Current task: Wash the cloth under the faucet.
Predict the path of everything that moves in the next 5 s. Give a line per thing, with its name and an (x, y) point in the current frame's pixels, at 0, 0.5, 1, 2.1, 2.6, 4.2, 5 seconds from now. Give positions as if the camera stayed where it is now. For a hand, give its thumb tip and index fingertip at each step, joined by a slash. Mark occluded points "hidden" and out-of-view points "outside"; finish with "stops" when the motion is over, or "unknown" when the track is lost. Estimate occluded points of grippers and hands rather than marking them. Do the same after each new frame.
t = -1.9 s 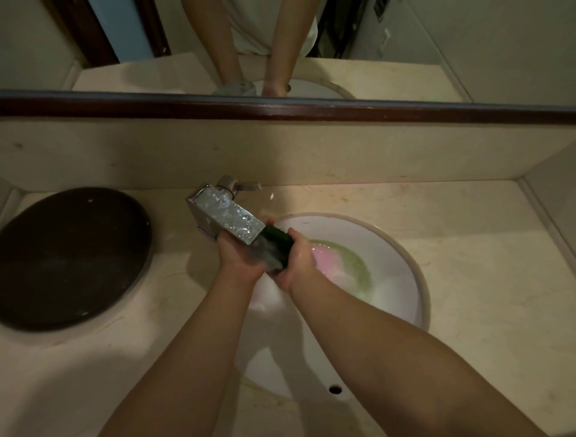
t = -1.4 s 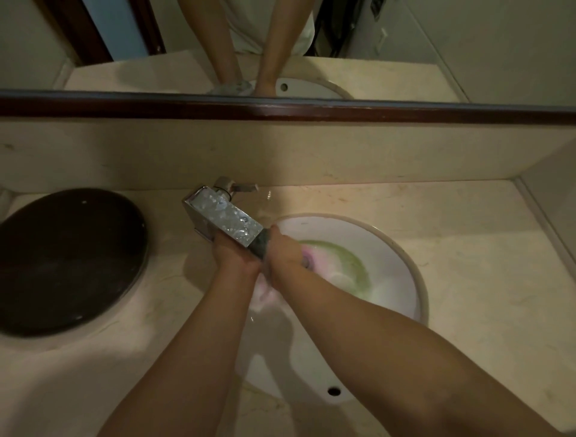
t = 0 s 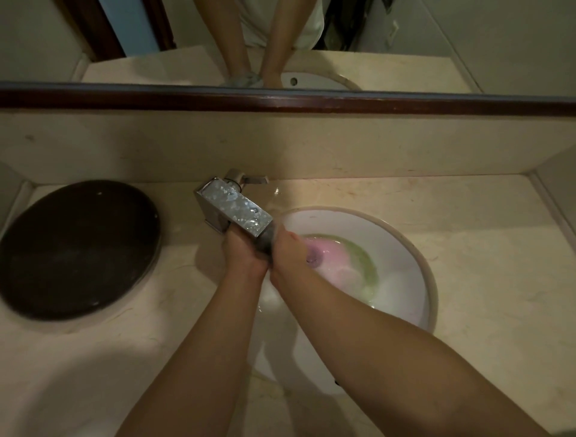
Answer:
dark green cloth: (265, 241) (269, 240) (274, 252) (266, 244) (279, 249) (272, 249) (265, 252)
left hand: (249, 211)/(256, 212) (253, 207)/(264, 210) (253, 217)/(260, 219) (243, 213)/(258, 214) (247, 210)/(255, 217) (277, 218)/(276, 220) (256, 224)/(254, 219)
right hand: (271, 223)/(266, 234) (272, 229)/(272, 229) (288, 233)/(274, 241) (266, 241)/(278, 231) (298, 241)/(282, 247) (280, 245)/(271, 249) (285, 238)/(273, 248)

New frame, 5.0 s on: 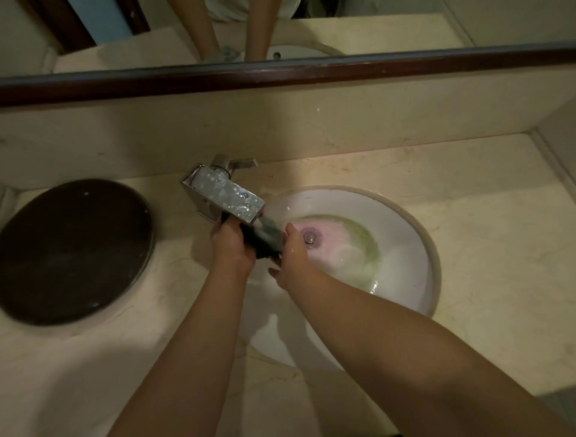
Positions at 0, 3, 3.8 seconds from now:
dark green cloth: (262, 238) (270, 231) (289, 266)
left hand: (250, 210)/(248, 205) (235, 196)/(248, 201) (276, 220)/(280, 229)
right hand: (281, 222)/(271, 233) (288, 167)/(274, 181) (284, 173)/(275, 189)

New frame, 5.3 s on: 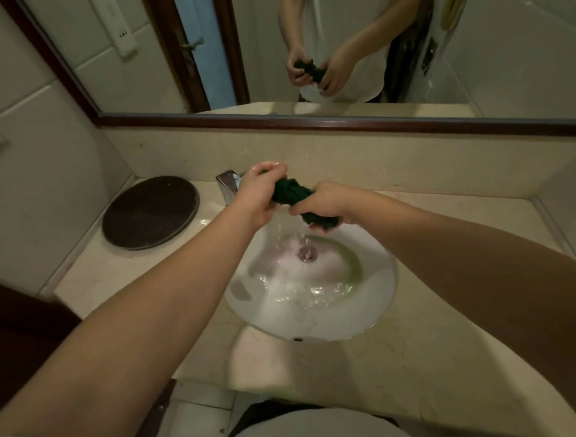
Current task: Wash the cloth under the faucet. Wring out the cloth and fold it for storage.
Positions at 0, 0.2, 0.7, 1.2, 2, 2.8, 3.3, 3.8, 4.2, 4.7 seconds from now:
dark green cloth: (300, 198) (307, 196) (312, 204) (309, 219) (305, 239) (301, 227) (295, 249) (287, 255) (267, 243) (193, 243)
left hand: (285, 166)/(282, 166) (299, 204)/(307, 173) (295, 194)/(304, 180) (298, 210)/(297, 210) (303, 254)/(301, 255) (298, 247)/(296, 247) (309, 266)/(295, 262) (284, 267)/(281, 257) (251, 252)/(251, 233) (171, 222)/(171, 221)
right hand: (291, 213)/(301, 212) (300, 214)/(300, 211) (295, 221)/(303, 214) (312, 215)/(305, 217) (306, 237)/(298, 224) (310, 229)/(310, 230) (285, 237)/(293, 236) (301, 259)/(305, 252) (263, 225)/(268, 235) (186, 205)/(207, 221)

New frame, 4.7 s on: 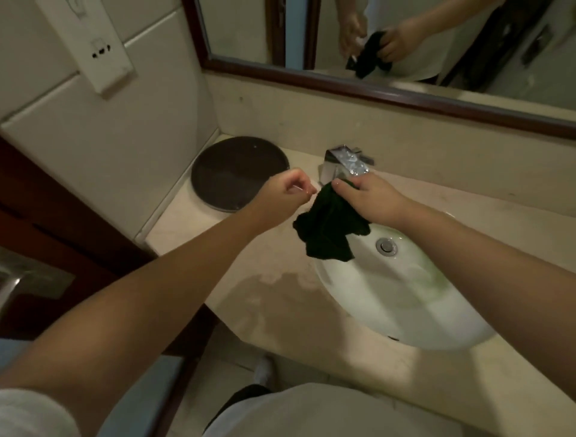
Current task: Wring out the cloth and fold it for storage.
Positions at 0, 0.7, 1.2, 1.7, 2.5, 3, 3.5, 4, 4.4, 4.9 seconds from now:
dark green cloth: (328, 223) (278, 184) (293, 209) (281, 213) (269, 159) (229, 118) (238, 266) (253, 261) (248, 261) (224, 253)
left hand: (310, 196)/(308, 195) (256, 149)/(268, 151) (295, 183)/(305, 162) (274, 190)/(297, 167) (278, 71)/(284, 75) (174, 37)/(180, 29) (174, 256)/(183, 256) (206, 221)/(201, 212) (296, 305)/(292, 288) (219, 281)/(222, 274)
right hand: (331, 181)/(343, 202) (302, 175)/(306, 181) (284, 149)/(285, 160) (308, 184)/(314, 190) (291, 197)/(289, 201) (337, 115)/(334, 118) (298, 266)/(310, 283) (309, 238)/(319, 226) (302, 240)/(300, 226) (272, 227)/(273, 229)

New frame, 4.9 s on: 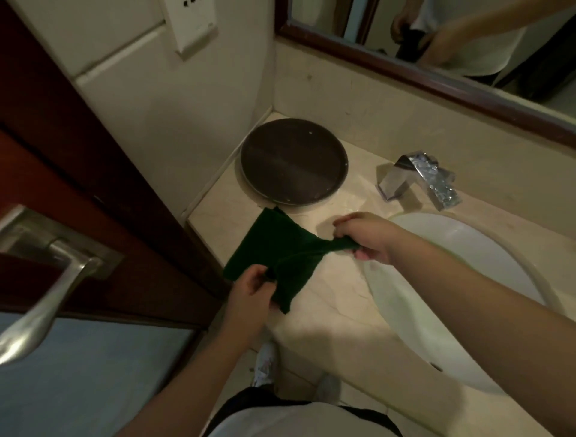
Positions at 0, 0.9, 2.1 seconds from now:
dark green cloth: (281, 253) (263, 258) (300, 211)
left hand: (272, 283)/(276, 276) (235, 265)/(228, 251) (292, 205)/(283, 187)
right hand: (338, 235)/(335, 235) (290, 244)/(286, 241) (320, 199)/(314, 202)

